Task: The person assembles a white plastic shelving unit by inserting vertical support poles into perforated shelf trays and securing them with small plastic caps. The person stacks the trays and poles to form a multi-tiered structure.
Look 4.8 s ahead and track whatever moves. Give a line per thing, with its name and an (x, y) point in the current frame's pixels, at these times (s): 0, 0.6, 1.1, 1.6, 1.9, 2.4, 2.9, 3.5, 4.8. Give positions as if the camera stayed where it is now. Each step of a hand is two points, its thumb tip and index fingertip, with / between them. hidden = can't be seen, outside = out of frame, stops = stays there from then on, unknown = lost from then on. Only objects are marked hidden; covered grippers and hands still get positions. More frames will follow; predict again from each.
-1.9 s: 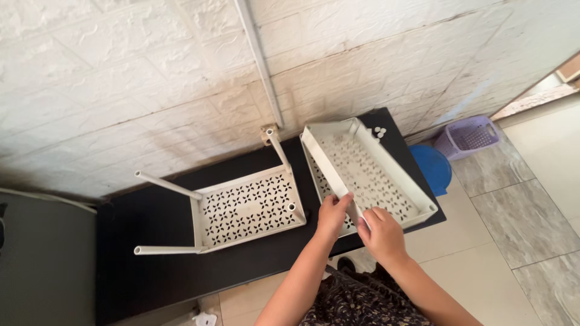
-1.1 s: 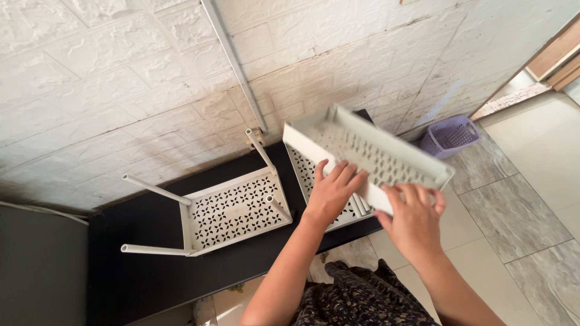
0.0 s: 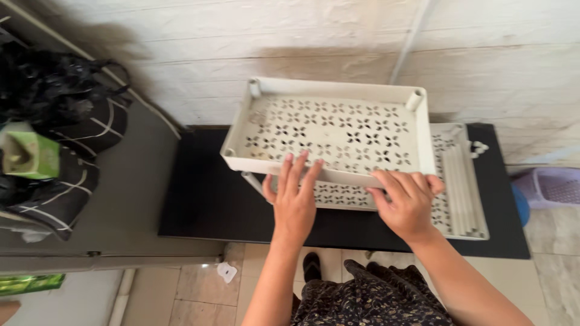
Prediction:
white perforated shelf tray: (330, 132) (337, 141) (330, 140) (328, 137) (324, 139) (329, 136) (329, 137) (334, 135) (344, 144)
white shelf tray with four attached poles: (328, 186) (328, 186) (328, 186) (328, 186) (326, 181) (327, 179) (323, 180) (320, 180) (347, 188)
left hand: (302, 182)/(317, 160) (313, 187)/(328, 172) (321, 195)/(325, 177) (298, 202)/(296, 189) (256, 181)/(248, 170) (255, 179)/(255, 171) (257, 179)/(257, 171) (257, 181)/(248, 167) (412, 193)/(438, 175)
right hand: (369, 186)/(376, 175) (375, 192)/(382, 184) (277, 179)/(274, 159) (252, 172)/(247, 158) (253, 177)/(244, 159) (251, 176)/(243, 159) (253, 177)/(245, 160) (258, 179)/(249, 163) (412, 201)/(408, 188)

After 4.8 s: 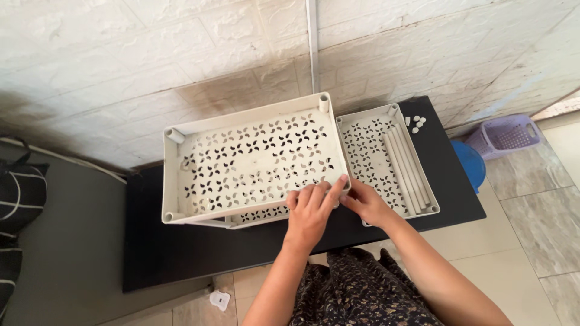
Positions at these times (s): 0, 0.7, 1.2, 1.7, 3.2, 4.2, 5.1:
white perforated shelf tray: (256, 163) (251, 159) (252, 160) (248, 161) (227, 170) (231, 163) (231, 158)
white shelf tray with four attached poles: (276, 203) (279, 202) (276, 200) (276, 200) (246, 201) (255, 218) (252, 216)
left hand: (326, 196)/(341, 175) (322, 189)/(336, 168) (321, 191)/(332, 169) (322, 189)/(327, 168) (278, 246)/(271, 226) (253, 251)/(252, 224) (265, 235)/(272, 219)
right hand: (342, 198)/(336, 185) (337, 194)/(340, 199) (344, 190)/(338, 176) (337, 171)/(336, 150) (318, 173)/(318, 162) (291, 235)/(293, 222) (285, 229)/(282, 224)

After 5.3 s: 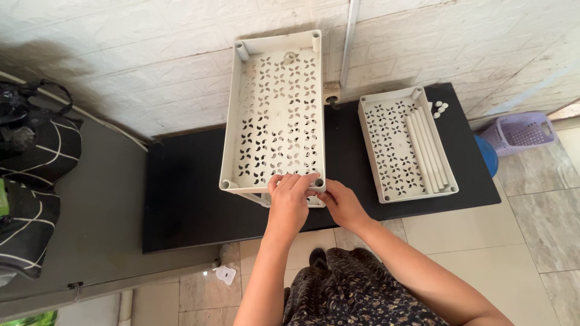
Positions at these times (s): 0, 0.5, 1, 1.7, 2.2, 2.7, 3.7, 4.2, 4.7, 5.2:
white perforated shelf tray: (277, 116) (275, 116) (274, 117) (287, 134) (302, 128) stops
white shelf tray with four attached poles: (289, 177) (287, 174) (284, 171) (299, 180) (306, 173) (311, 176) (322, 171) stops
left hand: (305, 191)/(316, 176) (306, 189)/(309, 174) (309, 198)/(310, 177) (289, 207)/(288, 195) (236, 171)/(240, 165) (352, 184)/(376, 161) (375, 172)/(404, 149) (377, 172)/(407, 150) (373, 173)/(402, 152) (366, 172)/(377, 141)
right hand: (320, 193)/(316, 186) (315, 176)/(321, 146) (316, 177)/(312, 155) (331, 159)/(331, 134) (315, 193)/(313, 166) (379, 190)/(387, 176) (383, 177)/(386, 169) (381, 179)/(380, 170) (382, 177)/(384, 170) (389, 156)/(381, 151)

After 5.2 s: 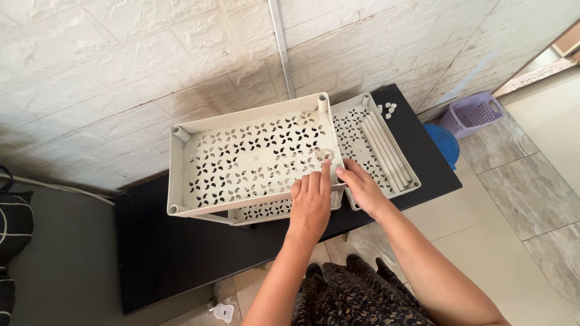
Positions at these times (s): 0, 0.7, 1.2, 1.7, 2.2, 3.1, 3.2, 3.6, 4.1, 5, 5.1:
white perforated shelf tray: (256, 158) (255, 158) (239, 147) (242, 148) (252, 151) (252, 151) (252, 151) (252, 151) (253, 154) (249, 156) (248, 156)
white shelf tray with four attached poles: (277, 198) (271, 197) (265, 185) (266, 190) (277, 192) stops
white plastic support pole: (379, 157) (379, 157) (379, 157) (379, 157) (379, 157) (378, 152) (377, 151) (383, 138) (395, 63) (352, 93) (350, 94)
left hand: (322, 192)/(323, 160) (323, 199)/(317, 171) (219, 212)/(197, 197) (218, 212)/(196, 196) (279, 237)/(282, 225) (399, 192)/(400, 180) (401, 189)/(401, 178) (400, 174)/(404, 163) (339, 154)/(330, 135) (338, 151)/(332, 143) (338, 151)/(332, 146)
right hand: (342, 170)/(335, 165) (342, 169)/(335, 160) (325, 128)/(324, 127) (269, 182)/(272, 157) (314, 221)/(314, 217) (391, 181)/(391, 176) (386, 179)/(389, 176) (387, 169)/(391, 167) (362, 117)/(358, 113) (347, 129)/(330, 127) (344, 131)/(334, 133)

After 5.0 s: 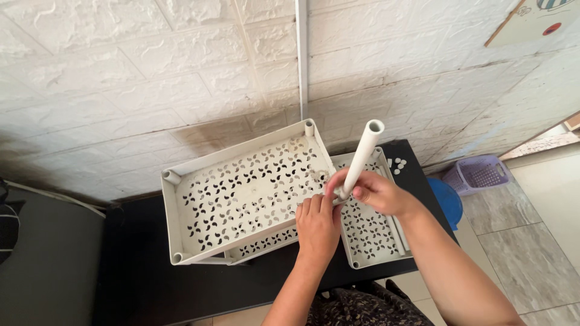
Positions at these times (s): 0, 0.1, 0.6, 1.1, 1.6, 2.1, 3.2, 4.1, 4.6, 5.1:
white perforated shelf tray: (249, 192) (248, 192) (250, 189) (245, 190) (245, 190) (245, 190) (245, 190) (239, 186) (239, 191) (236, 193)
white plastic support pole: (360, 159) (358, 159) (358, 163) (334, 178) stops
white plastic support pole: (387, 204) (387, 204) (387, 204) (387, 204) (379, 208) (402, 192) (229, 196) (138, 219) (144, 221) (107, 231)
left hand: (338, 205)/(333, 197) (338, 205)/(333, 199) (338, 206)/(333, 197) (378, 242)/(384, 232) (388, 247)/(383, 235) (400, 242)/(397, 226) (168, 312)/(136, 292) (165, 254)/(149, 231) (164, 264)/(149, 238) (158, 263)/(143, 229)
right hand: (350, 191)/(334, 184) (347, 192)/(337, 191) (336, 186)/(334, 185) (409, 190)/(405, 192) (391, 246)/(395, 243) (400, 233)/(404, 229) (176, 267)/(171, 263) (129, 262)/(135, 242) (145, 258)/(141, 256) (101, 262)/(117, 260)

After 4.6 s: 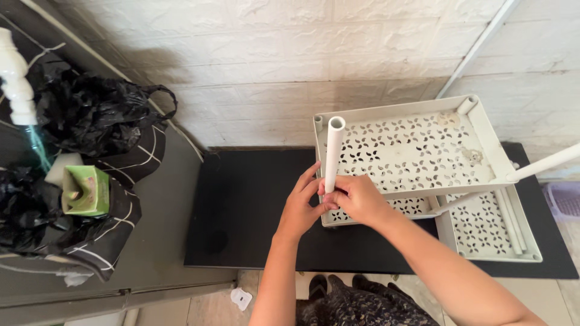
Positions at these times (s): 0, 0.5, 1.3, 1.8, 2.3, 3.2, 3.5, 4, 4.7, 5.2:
white perforated shelf tray: (410, 154) (409, 155) (406, 154) (416, 161) (416, 161) (413, 163) (416, 167) (409, 163) (398, 165) (411, 177)
white shelf tray with four attached poles: (381, 199) (381, 199) (381, 199) (381, 199) (381, 199) (379, 202) (382, 203) (377, 195) (365, 215) (377, 211)
white plastic support pole: (555, 159) (555, 159) (555, 159) (555, 159) (555, 159) (520, 219) (465, 231) (462, 218) (328, 184) (332, 160)
white plastic support pole: (332, 161) (327, 158) (328, 158) (340, 158) (340, 158) (338, 94) (355, 70) (357, 69) (406, 41) (486, 55)
left hand: (338, 206)/(328, 179) (335, 204)/(327, 169) (347, 200)/(331, 178) (346, 227)/(345, 222) (453, 225)/(476, 213) (414, 219)/(418, 208) (389, 217)/(400, 196) (448, 253)/(441, 241) (344, 233)/(351, 221) (442, 270)/(440, 246)
right hand: (329, 196)/(325, 193) (321, 185)/(322, 188) (315, 160)/(315, 184) (388, 198)/(388, 193) (529, 203)/(546, 196) (474, 251)/(483, 240) (442, 270)/(444, 244) (487, 208)/(489, 206) (430, 262)/(428, 246) (461, 223)/(448, 206)

